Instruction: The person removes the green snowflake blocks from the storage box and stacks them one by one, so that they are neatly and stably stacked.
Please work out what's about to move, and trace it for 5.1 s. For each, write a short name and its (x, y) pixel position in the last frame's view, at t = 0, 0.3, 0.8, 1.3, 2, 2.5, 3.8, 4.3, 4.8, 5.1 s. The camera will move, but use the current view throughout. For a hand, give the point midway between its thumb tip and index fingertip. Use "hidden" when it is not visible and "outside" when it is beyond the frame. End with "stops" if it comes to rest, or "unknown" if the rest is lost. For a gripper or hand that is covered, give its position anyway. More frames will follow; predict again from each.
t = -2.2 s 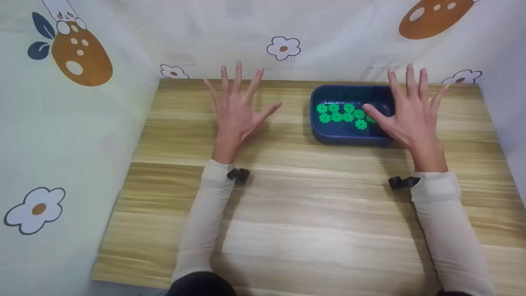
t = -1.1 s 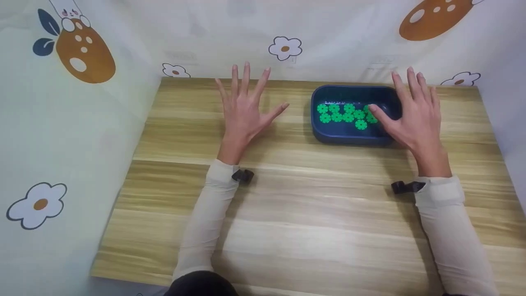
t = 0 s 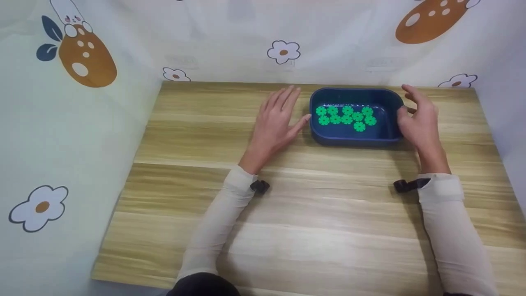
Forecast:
green snowflake block: (324, 120) (324, 120) (324, 120) (324, 120) (328, 120) hidden (333, 112) (332, 106) (318, 99) (303, 100)
left hand: (301, 104) (309, 105) (321, 101) (329, 112) (323, 121) (324, 120) (335, 114) (332, 109) (319, 100) (304, 102)

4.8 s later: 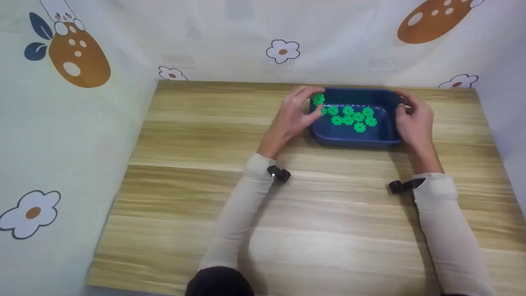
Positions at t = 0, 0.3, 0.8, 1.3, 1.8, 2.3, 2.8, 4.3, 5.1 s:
green snowflake block: (318, 99) (303, 100) (286, 106) (278, 118) (280, 121) (280, 121) (281, 121) hidden hidden
left hand: (320, 101) (304, 102) (287, 110) (278, 120) (279, 124) (281, 125) (282, 124) (302, 105) (323, 101)

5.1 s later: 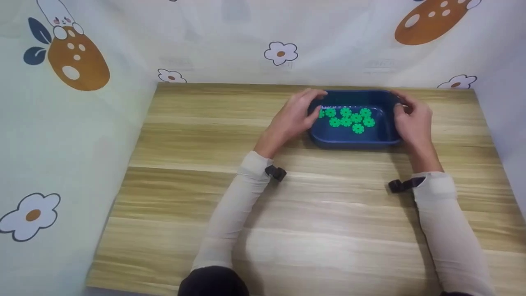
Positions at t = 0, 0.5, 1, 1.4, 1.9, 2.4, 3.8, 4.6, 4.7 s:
left hand: (321, 103) (330, 106) (325, 111) (322, 118) (322, 117) (322, 119) (324, 117) (326, 116) (329, 113)

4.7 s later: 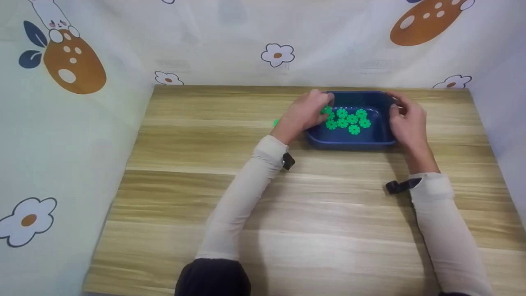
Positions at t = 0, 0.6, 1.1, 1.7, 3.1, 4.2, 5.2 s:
green snowflake block: (326, 110) (317, 102) (298, 104) (283, 110) (279, 123) stops
left hand: (326, 114) (319, 104) (298, 107) (284, 115) (279, 128) (281, 109) (315, 107)

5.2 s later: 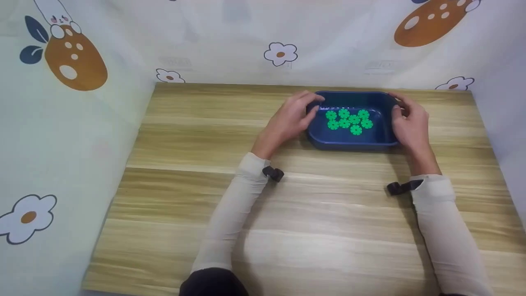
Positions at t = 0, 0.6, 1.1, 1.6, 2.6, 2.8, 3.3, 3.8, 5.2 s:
green snowflake block: (331, 115) (331, 115) (331, 115) (331, 115) hidden hidden hidden hidden (330, 100)
left hand: (318, 107) (329, 109) (333, 110) (335, 115) (326, 121) (327, 120) (329, 119) (328, 121) (329, 102)

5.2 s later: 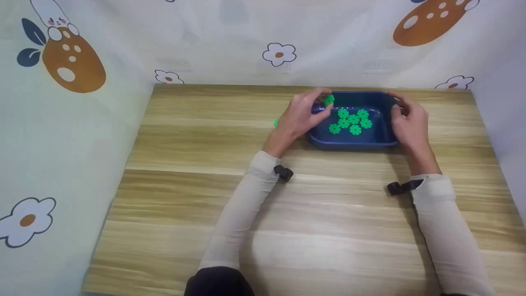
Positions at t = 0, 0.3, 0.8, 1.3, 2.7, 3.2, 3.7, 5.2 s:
green snowflake block: (329, 100) (320, 101) (307, 102) (292, 102) (279, 119) (279, 121) (280, 123) (282, 125)
left hand: (328, 102) (319, 103) (305, 106) (290, 106) (279, 123) (279, 126) (280, 126) (286, 106)

